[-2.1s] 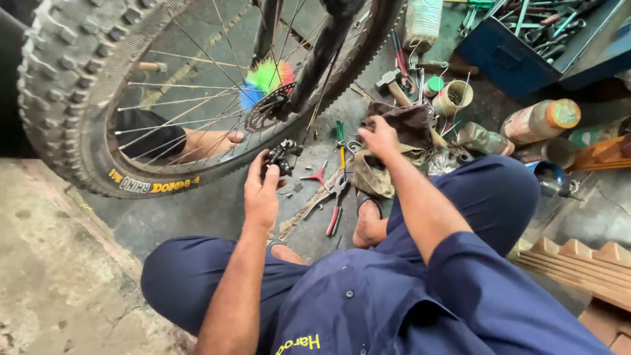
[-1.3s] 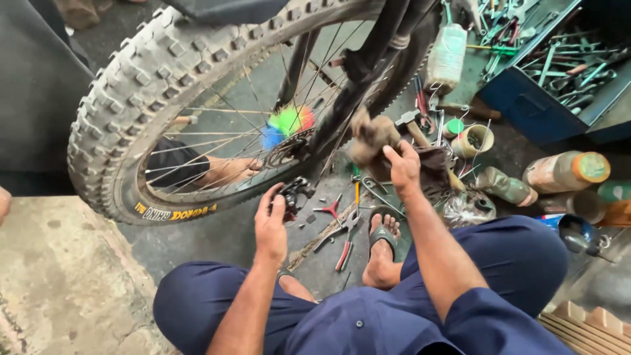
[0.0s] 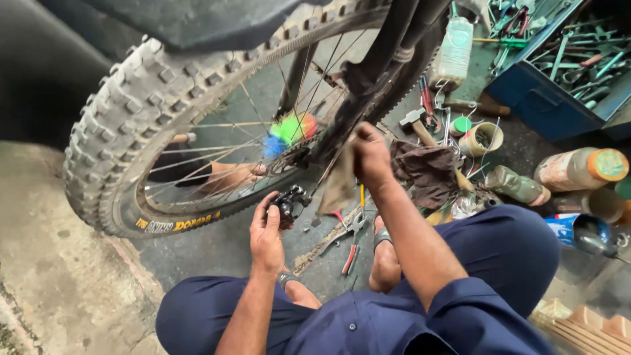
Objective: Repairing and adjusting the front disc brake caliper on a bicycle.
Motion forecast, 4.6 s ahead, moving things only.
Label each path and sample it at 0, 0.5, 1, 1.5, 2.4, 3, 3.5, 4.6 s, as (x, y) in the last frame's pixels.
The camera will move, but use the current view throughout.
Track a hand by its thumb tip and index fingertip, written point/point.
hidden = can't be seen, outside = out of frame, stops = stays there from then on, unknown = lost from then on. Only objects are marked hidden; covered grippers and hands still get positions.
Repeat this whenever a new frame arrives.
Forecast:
black disc brake caliper: (290, 203) (291, 207) (295, 209) (291, 206) (296, 204) (296, 206) (295, 204) (330, 192)
dirty beige rag: (341, 179) (319, 175) (348, 157) (348, 154) (326, 173) (345, 164) (343, 156) (398, 191)
left hand: (272, 210)/(277, 196) (274, 212)/(279, 198) (277, 213)/(279, 199) (274, 210)/(277, 197) (279, 209)/(282, 196) (278, 210)/(281, 196) (278, 209)/(280, 195) (321, 213)/(312, 200)
right hand: (343, 145)/(342, 132) (331, 146)/(324, 140) (339, 152)/(346, 152) (347, 152)/(351, 146) (322, 168)/(324, 151) (346, 163)/(353, 151) (331, 151)/(329, 133) (323, 199)/(331, 181)

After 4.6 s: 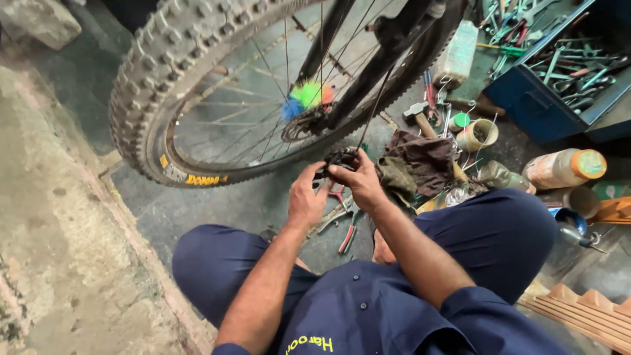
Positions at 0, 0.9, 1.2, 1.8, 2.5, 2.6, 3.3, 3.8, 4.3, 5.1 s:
black disc brake caliper: (340, 162) (365, 122) (359, 120) (354, 119) (351, 122) (353, 120) (351, 115) (352, 117) (352, 117) (339, 121)
left hand: (330, 180)/(323, 168) (327, 192)/(320, 181) (329, 193)/(322, 181) (345, 124)/(336, 93) (336, 134)/(335, 99) (335, 134)/(336, 102) (334, 127)/(333, 87) (338, 128)/(342, 94) (337, 126)/(340, 92) (334, 133)/(337, 98)
right hand: (333, 168)/(340, 154) (346, 128)/(360, 111) (342, 128)/(354, 109) (341, 131)/(349, 104) (340, 131)/(346, 107) (339, 130)/(346, 105) (332, 123)/(342, 99) (336, 124)/(344, 105) (336, 124)/(344, 103) (328, 189)/(330, 184)

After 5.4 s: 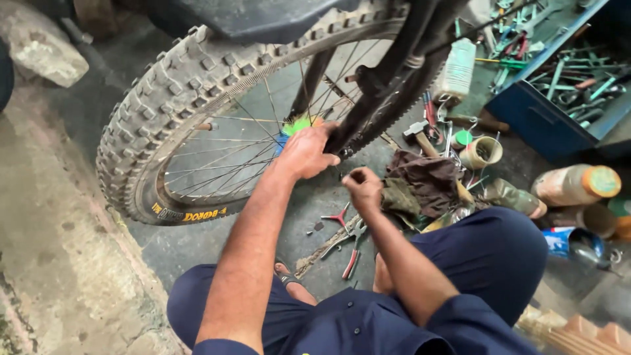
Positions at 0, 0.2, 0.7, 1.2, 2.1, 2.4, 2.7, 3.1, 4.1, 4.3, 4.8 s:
small metal bolt: (341, 177) (359, 156) (350, 150) (349, 148) hidden hidden hidden hidden hidden hidden hidden
right hand: (345, 178)/(350, 175) (363, 161)/(366, 154) (351, 152)/(352, 146) (351, 152)/(351, 143) (348, 145)/(341, 154) (347, 145)/(345, 153) (350, 143)/(343, 151) (351, 142)/(342, 152) (344, 144)/(343, 151) (349, 142)/(342, 153) (340, 146)/(339, 150)

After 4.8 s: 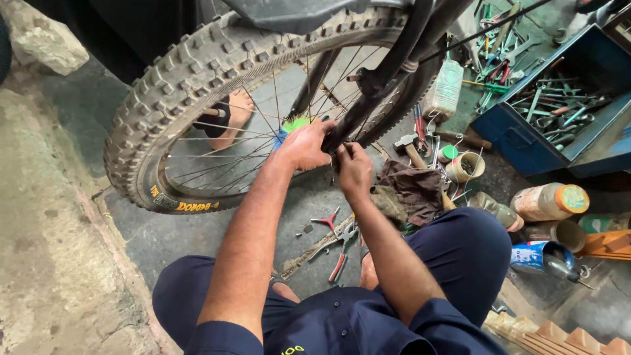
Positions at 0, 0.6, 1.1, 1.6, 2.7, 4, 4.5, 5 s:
small metal bolt: (299, 234) (299, 234) (293, 232) (310, 192) (339, 146) (337, 144) (336, 143) hidden
left hand: (326, 158)/(335, 125) (325, 175)/(320, 139) (272, 205)/(268, 190) (297, 179)/(293, 168) (324, 151)/(327, 148) (326, 149)/(338, 143) (322, 151)/(330, 145) (324, 158)/(328, 149)
right hand: (340, 144)/(338, 149) (348, 186)/(353, 187) (297, 237)/(295, 235) (310, 195)/(307, 191) (339, 149)/(340, 147) (337, 147)/(339, 143) (338, 144)/(337, 143) (338, 142)/(330, 149)

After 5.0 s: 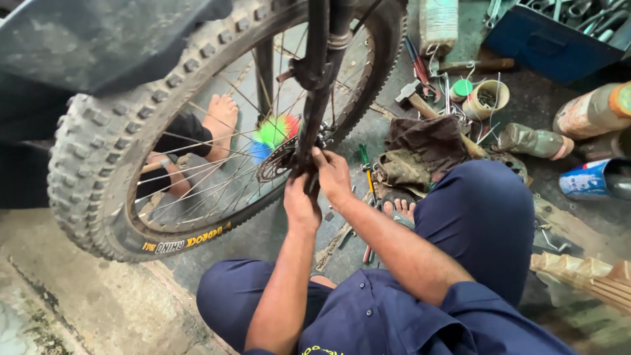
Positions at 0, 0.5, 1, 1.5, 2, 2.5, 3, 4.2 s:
red Y-shaped hex wrench: (342, 208) (342, 208) (342, 208) (342, 208) (342, 208) (342, 208) (342, 208) (327, 177)
left hand: (304, 174)/(307, 160) (267, 203)/(266, 194) (286, 211)/(281, 200) (286, 211)/(282, 200) (288, 212)/(283, 201) (288, 211)/(284, 201) (287, 210)/(280, 199) (281, 198)/(274, 190)
right hand: (314, 150)/(310, 160) (315, 152)/(309, 161) (311, 154)/(305, 158) (311, 154)/(307, 159) (306, 155)/(304, 158) (306, 153)/(305, 158) (326, 142)/(323, 147) (322, 182)/(322, 165)

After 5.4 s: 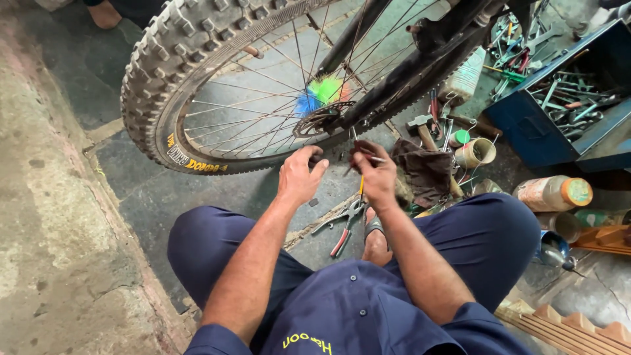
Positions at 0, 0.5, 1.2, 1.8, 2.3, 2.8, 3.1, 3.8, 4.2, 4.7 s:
red Y-shaped hex wrench: (361, 154) (350, 163) (363, 149) (360, 148) (364, 153) (352, 149) (356, 154) stops
left hand: (325, 162)/(319, 151) (336, 157)/(336, 158) (344, 169)/(335, 155) (344, 165)/(337, 160) (357, 169)/(351, 174) (343, 168)/(341, 174) (343, 167)/(345, 164) (336, 158)/(329, 167) (311, 129)/(306, 128) (306, 37)/outside
right hand: (356, 155)/(361, 142) (352, 165)/(359, 151) (360, 153)/(365, 141) (361, 148)/(360, 141) (365, 161)/(384, 145) (353, 152)/(347, 167) (354, 161)/(362, 156) (360, 152)/(357, 165) (362, 148)/(349, 158) (355, 154)/(351, 144)

